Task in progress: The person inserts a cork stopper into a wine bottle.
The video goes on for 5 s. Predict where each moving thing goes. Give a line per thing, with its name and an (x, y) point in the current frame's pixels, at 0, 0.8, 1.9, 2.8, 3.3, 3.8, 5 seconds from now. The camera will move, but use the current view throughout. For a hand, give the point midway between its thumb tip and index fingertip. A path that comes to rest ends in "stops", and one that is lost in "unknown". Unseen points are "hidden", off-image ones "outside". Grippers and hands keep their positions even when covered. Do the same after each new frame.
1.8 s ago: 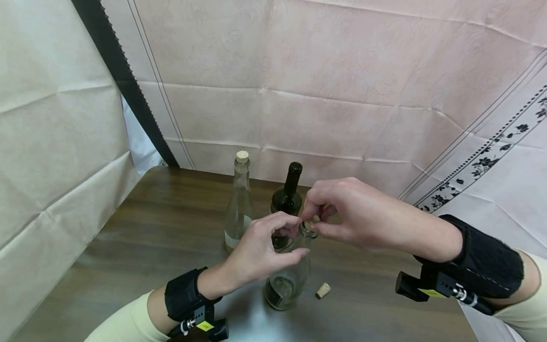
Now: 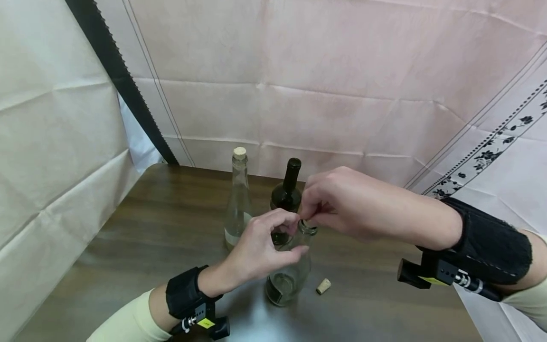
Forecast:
clear glass bottle with black label: (291, 269) (291, 269) (319, 239) (328, 230) (328, 224) stops
pale cork stopper: (309, 222) (309, 223) (341, 188) (353, 178) stops
left hand: (303, 237) (304, 236) (336, 203) (345, 195) (316, 233) (290, 259) (284, 267)
right hand: (307, 224) (305, 223) (366, 244) (360, 258) (346, 262) (336, 271) (322, 285)

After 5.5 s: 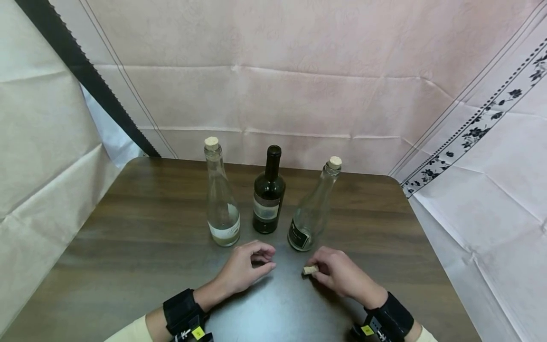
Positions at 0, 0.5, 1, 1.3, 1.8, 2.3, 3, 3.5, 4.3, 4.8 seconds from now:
dark wine bottle: (268, 193) (268, 193) (268, 193) (268, 193) (268, 193) (268, 193) (268, 193) (273, 204) stops
tan cylindrical cork: (310, 271) (309, 271) (308, 277) (306, 274) (298, 265) (294, 268) (296, 268) (300, 275) stops
left hand: (274, 260) (299, 278) (300, 285) (298, 283) (291, 272) (287, 275) (286, 236) (272, 173) (273, 164) (274, 165)
right hand: (307, 271) (301, 272) (303, 277) (302, 273) (301, 257) (295, 264) (299, 264) (303, 271) stops

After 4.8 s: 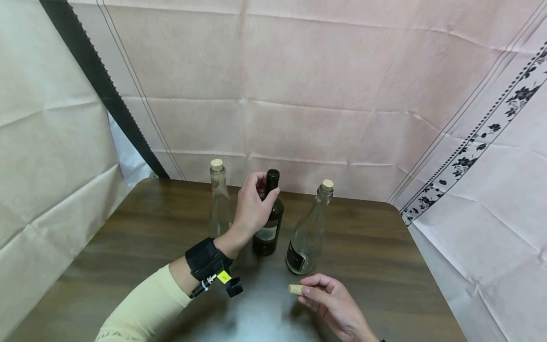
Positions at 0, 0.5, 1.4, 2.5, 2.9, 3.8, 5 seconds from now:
dark wine bottle: (269, 215) (272, 228) (266, 266) stops
tan cylindrical cork: (296, 289) (298, 287) (306, 289) (297, 282) (296, 279) (292, 247) (269, 221)
left hand: (273, 184) (276, 194) (274, 232) (271, 241) (270, 243) stops
right hand: (300, 287) (301, 284) (308, 288) (296, 282) (294, 278) (292, 245) (270, 216)

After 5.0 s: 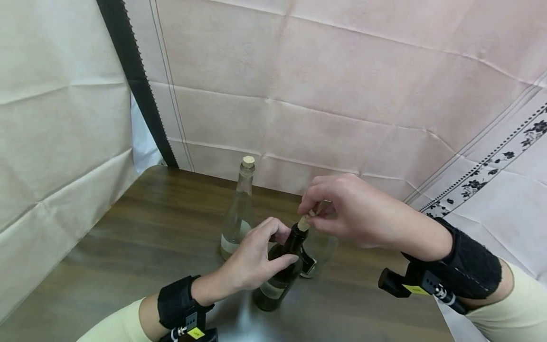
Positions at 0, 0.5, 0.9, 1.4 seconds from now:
right hand: (306, 219) (299, 225) (296, 228) (296, 228)

